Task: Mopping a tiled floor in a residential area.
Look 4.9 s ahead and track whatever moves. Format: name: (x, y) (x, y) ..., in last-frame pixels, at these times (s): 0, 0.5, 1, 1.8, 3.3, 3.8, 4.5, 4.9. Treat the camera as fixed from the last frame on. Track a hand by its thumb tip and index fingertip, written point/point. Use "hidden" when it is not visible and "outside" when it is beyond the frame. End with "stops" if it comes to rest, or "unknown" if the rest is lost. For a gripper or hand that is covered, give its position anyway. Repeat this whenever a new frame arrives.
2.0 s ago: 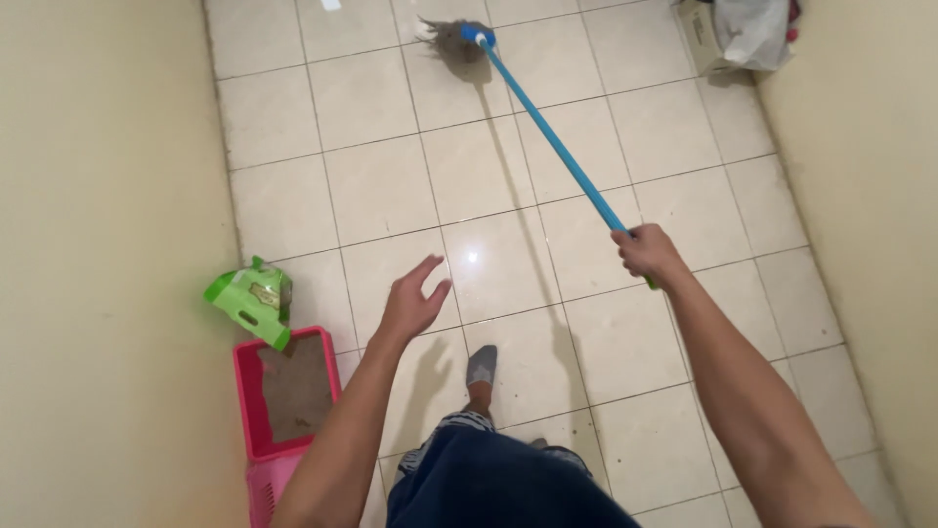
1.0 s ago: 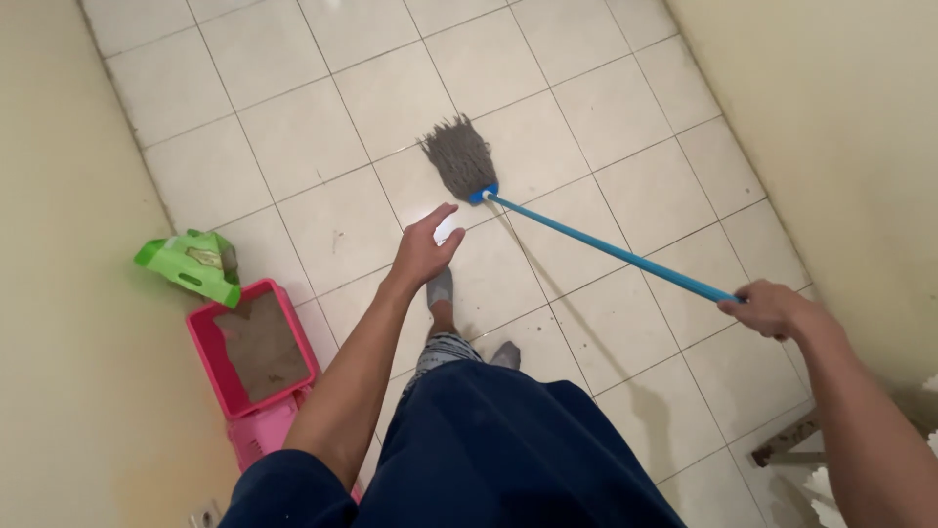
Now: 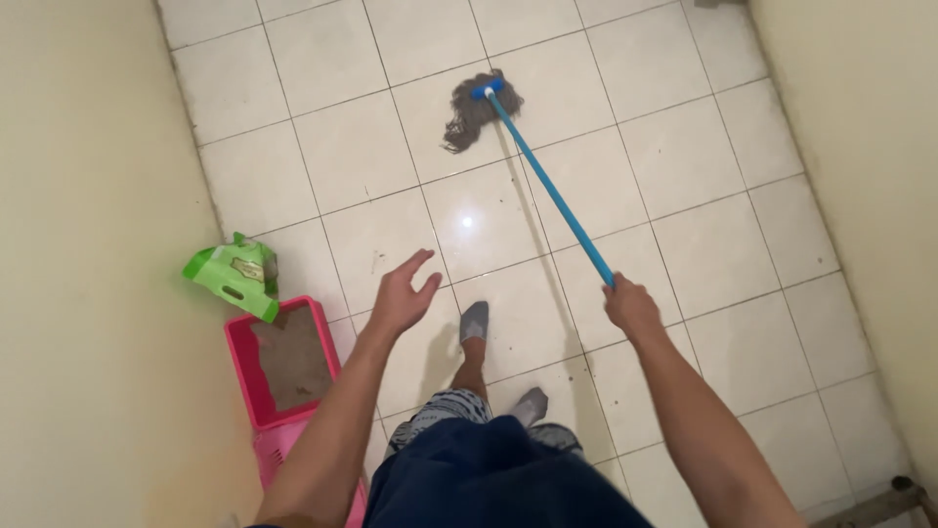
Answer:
blue-handled string mop: (532, 160) (602, 232) (632, 243) (616, 165) (730, 211) (760, 234) (673, 81) (753, 186)
left hand: (438, 274)/(429, 251) (469, 297)/(460, 272) (515, 297)/(506, 269) (498, 185)/(491, 159) (642, 224)/(631, 196) (683, 216)/(667, 187) (626, 156)/(612, 129) (687, 186)/(670, 158)
right hand: (606, 286)/(614, 284) (714, 359)/(720, 344) (747, 358)/(752, 355) (735, 279)/(735, 270) (881, 326)/(872, 310) (934, 353)/(917, 334) (744, 191)/(741, 181) (910, 302)/(897, 289)

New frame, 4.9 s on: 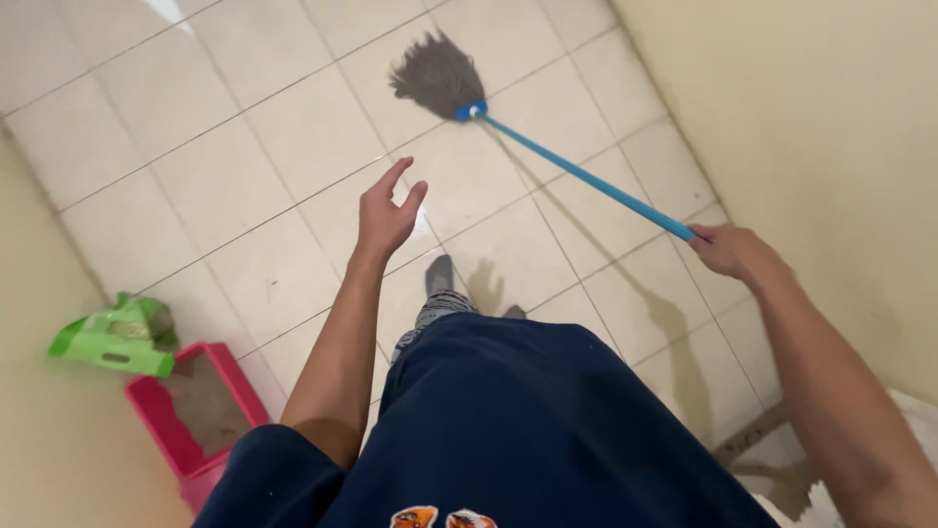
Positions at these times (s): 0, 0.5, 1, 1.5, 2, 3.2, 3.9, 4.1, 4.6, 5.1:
blue-handled string mop: (550, 155) (576, 172) (469, 45) (554, 97) (616, 174) (627, 147) (556, 36) outside (603, 72) (680, 159)
left hand: (425, 185)/(410, 159) (463, 197)/(448, 171) (412, 123)/(396, 96) (463, 129)/(447, 103) (511, 139)/(498, 111) (548, 151)/(532, 125) (499, 78)/(485, 57) (481, 53)/(467, 33) (522, 102)/(507, 82) (608, 152)/(593, 129)
right hand: (692, 242)/(687, 229) (714, 250)/(710, 234) (555, 138)/(553, 127) (685, 177)/(681, 167) (771, 264)/(766, 251) (765, 226)/(756, 213) (656, 120)/(647, 115) (606, 90)/(603, 81) (729, 157)/(723, 147) (835, 255)/(840, 260)

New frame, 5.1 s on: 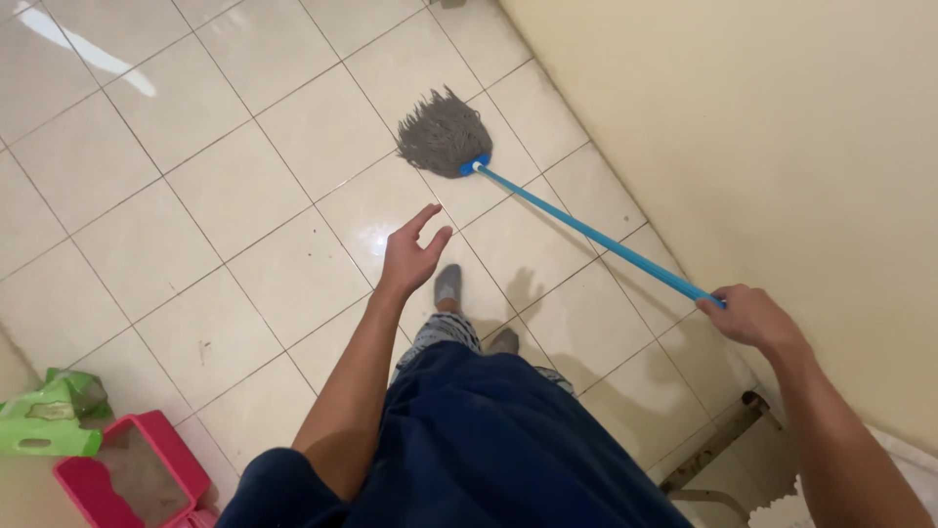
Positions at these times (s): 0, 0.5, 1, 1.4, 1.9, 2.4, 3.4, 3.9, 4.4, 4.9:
blue-handled string mop: (557, 213) (477, 103) (486, 90) (588, 185) (542, 122) (491, 41) (611, 79) outside (682, 80) (633, 31)
left hand: (451, 231)/(440, 206) (419, 155)/(410, 132) (418, 171)/(407, 148) (493, 209)/(481, 186) (480, 169)/(469, 149) (421, 121)/(407, 102) (649, 167)/(660, 136) (614, 94)/(628, 70) (773, 159)/(776, 142) (721, 104)/(721, 88)
right hand: (701, 304)/(712, 305) (581, 178)/(593, 186) (603, 171)/(598, 166) (736, 265)/(730, 254) (657, 205)/(649, 194) (587, 118)/(584, 112) (712, 167)/(707, 170) (656, 88)/(649, 85) (837, 150)/(827, 148) (776, 91)/(771, 87)

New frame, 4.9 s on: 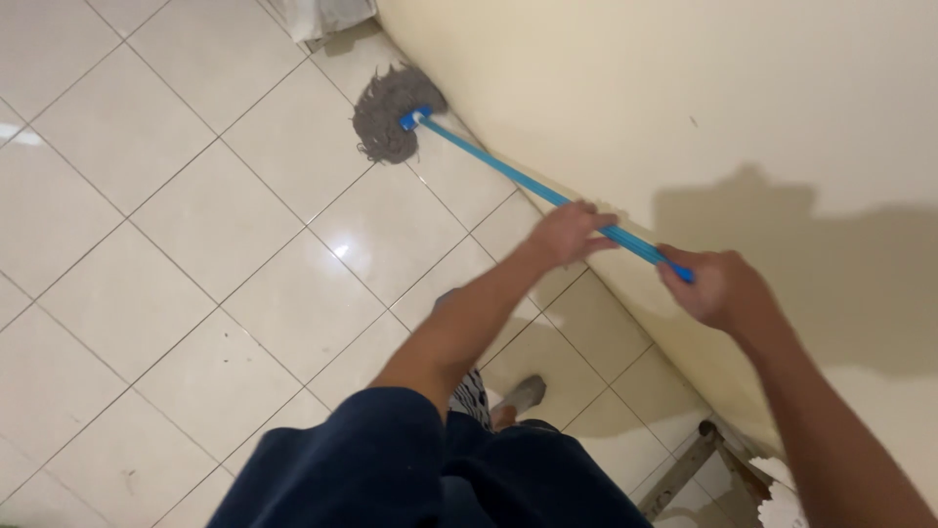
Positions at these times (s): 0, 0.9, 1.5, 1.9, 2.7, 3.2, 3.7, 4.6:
blue-handled string mop: (504, 169) (601, 278) (642, 318) (478, 214) (563, 361) (539, 383) (341, 272) (518, 447)
left hand: (615, 246)/(615, 222) (673, 334)/(666, 306) (752, 391)/(739, 361) (567, 293)/(555, 256) (660, 417)/(650, 379) (643, 441)/(634, 409) (428, 326)/(426, 295) (611, 495)/(614, 468)
right hand: (663, 268)/(661, 249) (759, 394)/(747, 367) (837, 448)/(831, 421) (613, 335)/(608, 313) (743, 487)/(729, 453) (715, 506)/(706, 477) (465, 382)/(461, 355) outside

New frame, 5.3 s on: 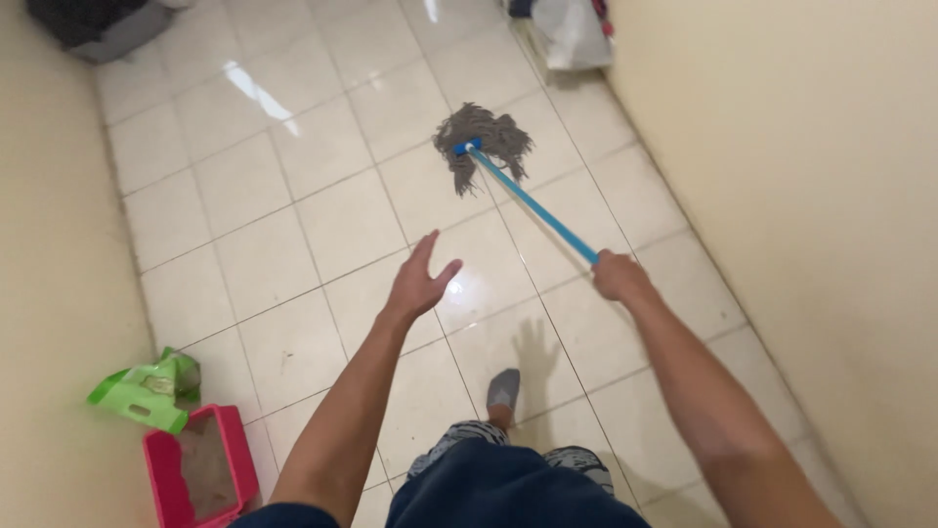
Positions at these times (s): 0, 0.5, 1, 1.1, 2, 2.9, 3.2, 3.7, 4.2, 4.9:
blue-handled string mop: (516, 188) (558, 275) (657, 418) (646, 414) (464, 305) (555, 453) (444, 356) (388, 385) outside (320, 419)
left hand: (460, 263)/(434, 230) (485, 352)/(456, 313) (552, 445)/(525, 395) (536, 447)/(509, 398) (380, 443)/(360, 402) outside/(384, 481) (326, 476)/(310, 435) (296, 499)/(284, 456) outside outside/(199, 507)
right hand: (595, 267)/(604, 264) (658, 376)/(661, 363) outside outside (538, 395)/(552, 403) outside (542, 459)/(552, 449) (466, 496)/(480, 487) outside outside/(416, 515)

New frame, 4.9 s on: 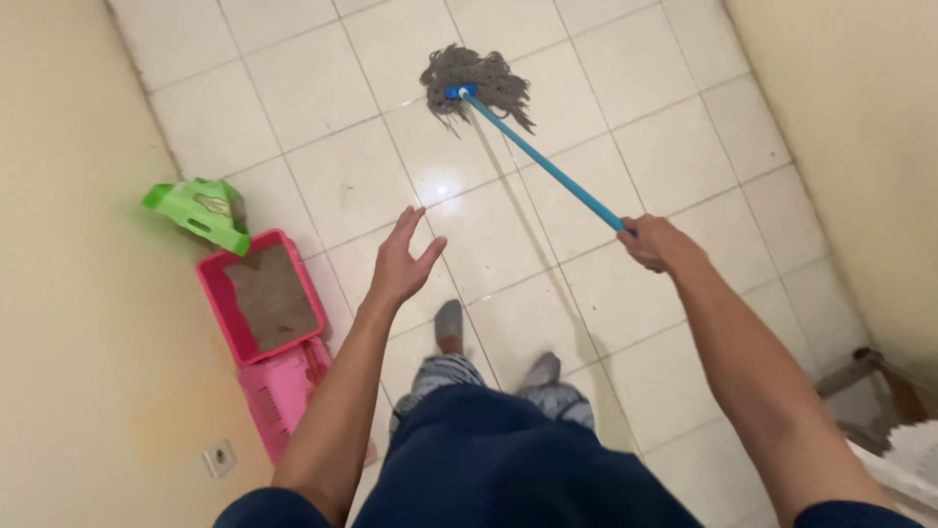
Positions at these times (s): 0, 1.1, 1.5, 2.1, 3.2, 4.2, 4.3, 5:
blue-handled string mop: (520, 142) (566, 295) (511, 216) (426, 106) (555, 333) (534, 292) (557, 314) (449, 218)
left hand: (444, 240)/(421, 208) (465, 353)/(444, 313) (372, 304)/(350, 269) (308, 273)/(288, 242) (443, 366)/(426, 329) (421, 357)/(401, 323) (426, 356)/(406, 323) (380, 324)/(360, 292)
right hand: (620, 232)/(622, 229) (676, 419)/(689, 432) (589, 338)/(600, 358) (533, 224)/(550, 248) (701, 452)/(708, 429) (671, 403)/(666, 379) (718, 426)/(709, 401) (555, 317)/(555, 308)

